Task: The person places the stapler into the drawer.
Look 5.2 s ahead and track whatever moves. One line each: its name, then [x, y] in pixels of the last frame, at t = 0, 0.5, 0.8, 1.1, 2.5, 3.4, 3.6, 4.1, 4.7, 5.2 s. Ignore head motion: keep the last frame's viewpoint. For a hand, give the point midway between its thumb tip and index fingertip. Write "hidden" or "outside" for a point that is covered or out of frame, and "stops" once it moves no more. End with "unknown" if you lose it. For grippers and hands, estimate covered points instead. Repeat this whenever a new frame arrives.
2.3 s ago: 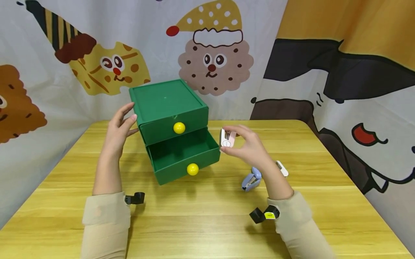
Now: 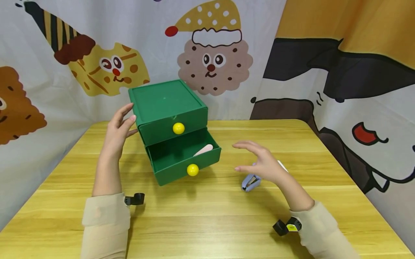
blue mini stapler: [251, 183] [251, 183] [251, 183] [251, 181] [248, 172] [223, 144] [213, 144] [195, 143] [181, 156] [181, 156]
right hand: [235, 158] [246, 172] [247, 178] [248, 182] [244, 173] [221, 145] [211, 143] [190, 143] [190, 145] [208, 147]

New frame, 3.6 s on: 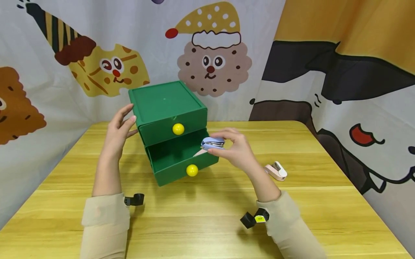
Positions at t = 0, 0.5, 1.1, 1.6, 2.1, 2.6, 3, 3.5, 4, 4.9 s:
blue mini stapler: [213, 144] [195, 144] [181, 155] stops
blue mini stapler: [257, 172] [257, 172] [257, 172] [257, 172] [257, 172] [257, 172] [257, 172] [257, 172] [258, 171] [250, 162]
right hand: [210, 144] [190, 143] [190, 146] [208, 148] [226, 154] [244, 159] [254, 162] [255, 168] [254, 172] [246, 164]

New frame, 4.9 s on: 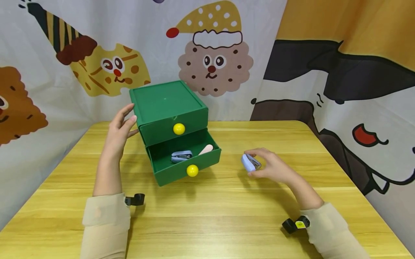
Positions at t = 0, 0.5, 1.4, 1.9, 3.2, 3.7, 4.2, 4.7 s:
blue mini stapler: [251, 163] [229, 154] [184, 151] [168, 153] [165, 163] stops
green drawer with yellow knob: [187, 165] [187, 165] [187, 165] [187, 165] [187, 165] [187, 165] [186, 161] [180, 149]
right hand: [247, 164] [227, 155] [180, 152] [163, 152] [186, 162] [192, 173] [190, 169] [183, 153]

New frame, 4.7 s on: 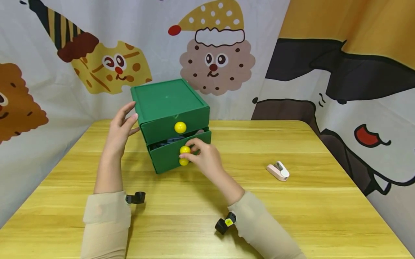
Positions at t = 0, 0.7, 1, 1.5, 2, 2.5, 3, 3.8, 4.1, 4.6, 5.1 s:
green drawer with yellow knob: [178, 163] [178, 163] [178, 163] [180, 159] [180, 160] [184, 167] [190, 176] stops
right hand: [184, 152] [181, 147] [185, 154] [184, 161] [184, 163] [188, 172] [194, 184] [222, 168] [244, 161] [270, 160] [276, 165]

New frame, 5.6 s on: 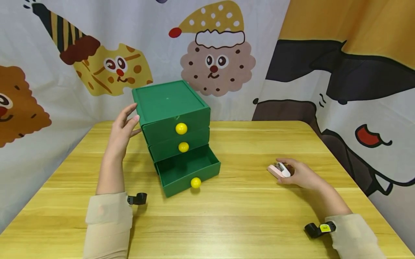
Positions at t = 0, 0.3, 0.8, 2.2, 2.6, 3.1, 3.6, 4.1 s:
pink and white mini stapler: [279, 171] [278, 172] [270, 166] [210, 157] [202, 157] [199, 162] stops
right hand: [278, 170] [277, 171] [269, 165] [210, 156] [201, 155] [201, 155] [201, 162] [201, 177]

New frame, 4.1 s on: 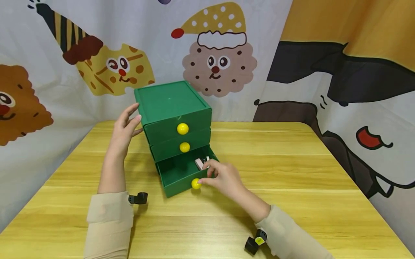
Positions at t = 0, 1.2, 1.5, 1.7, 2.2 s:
green drawer with yellow knob: [191, 178] [190, 175] [187, 169] [185, 165] hidden
right hand: [202, 177] [194, 180] [191, 173] [189, 169] unknown

